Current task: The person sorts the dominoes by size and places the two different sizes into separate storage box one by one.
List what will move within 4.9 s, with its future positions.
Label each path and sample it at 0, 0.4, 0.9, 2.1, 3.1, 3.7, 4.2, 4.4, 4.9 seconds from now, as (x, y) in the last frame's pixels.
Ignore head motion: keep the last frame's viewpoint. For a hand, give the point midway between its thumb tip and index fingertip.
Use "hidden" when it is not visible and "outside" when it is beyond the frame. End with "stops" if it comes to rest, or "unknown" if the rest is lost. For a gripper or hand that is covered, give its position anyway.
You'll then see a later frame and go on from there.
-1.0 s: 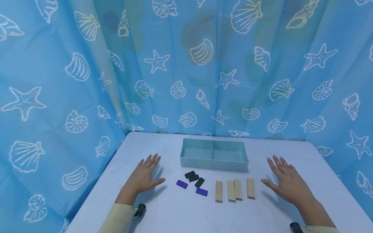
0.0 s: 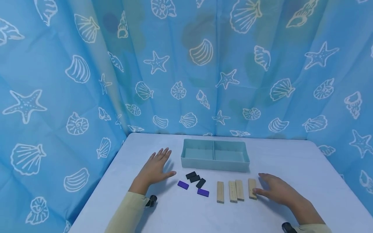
large wooden domino block: (252, 188) (252, 188) (252, 188) (250, 187) (242, 160) (233, 148) (226, 146) (224, 147) (220, 150)
right hand: (255, 180) (253, 185) (252, 185) (250, 181) (243, 155) (235, 143) (228, 142) (226, 144) (222, 147)

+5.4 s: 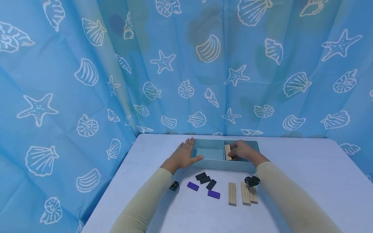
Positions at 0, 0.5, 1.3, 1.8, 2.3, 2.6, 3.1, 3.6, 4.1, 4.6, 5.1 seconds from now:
right hand: (230, 151) (229, 152) (229, 153) (232, 152) (237, 148) (241, 146) (250, 154) (255, 167) (254, 181) (251, 187) (249, 186)

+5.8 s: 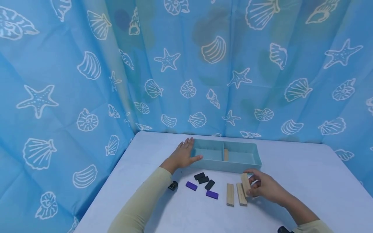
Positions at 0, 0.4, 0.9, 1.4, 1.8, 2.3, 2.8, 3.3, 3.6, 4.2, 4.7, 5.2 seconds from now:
large wooden domino block: (246, 184) (246, 178) (245, 169) (243, 162) (243, 157) (241, 152) (237, 151) (235, 153) (234, 154) stops
right hand: (245, 179) (245, 172) (245, 164) (243, 157) (243, 153) (241, 148) (237, 149) (237, 151) (236, 152) (235, 155) stops

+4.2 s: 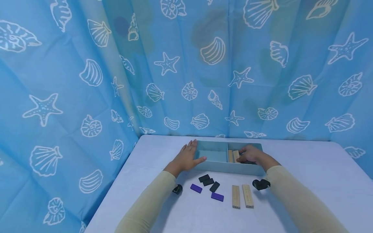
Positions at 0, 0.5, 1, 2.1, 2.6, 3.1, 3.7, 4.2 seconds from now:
right hand: (239, 155) (238, 155) (238, 155) (240, 151) (240, 152) (247, 171) (251, 187) (249, 191)

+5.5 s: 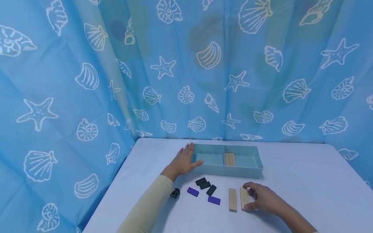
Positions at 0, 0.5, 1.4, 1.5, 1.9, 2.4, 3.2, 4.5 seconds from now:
large wooden domino block: (245, 199) (243, 198) (247, 179) (247, 177) (248, 166) (244, 157) (238, 155) (238, 159)
right hand: (243, 194) (242, 193) (247, 171) (247, 169) (248, 161) (244, 152) (240, 153) (241, 157)

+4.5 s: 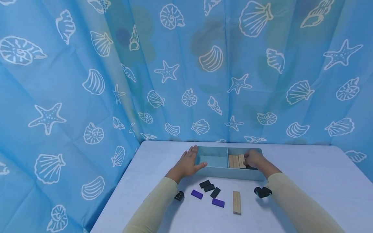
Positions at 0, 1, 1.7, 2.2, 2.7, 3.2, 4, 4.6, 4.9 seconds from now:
right hand: (245, 159) (245, 158) (247, 157) (250, 159) (248, 173) (243, 187) (237, 195) (235, 199) (235, 199)

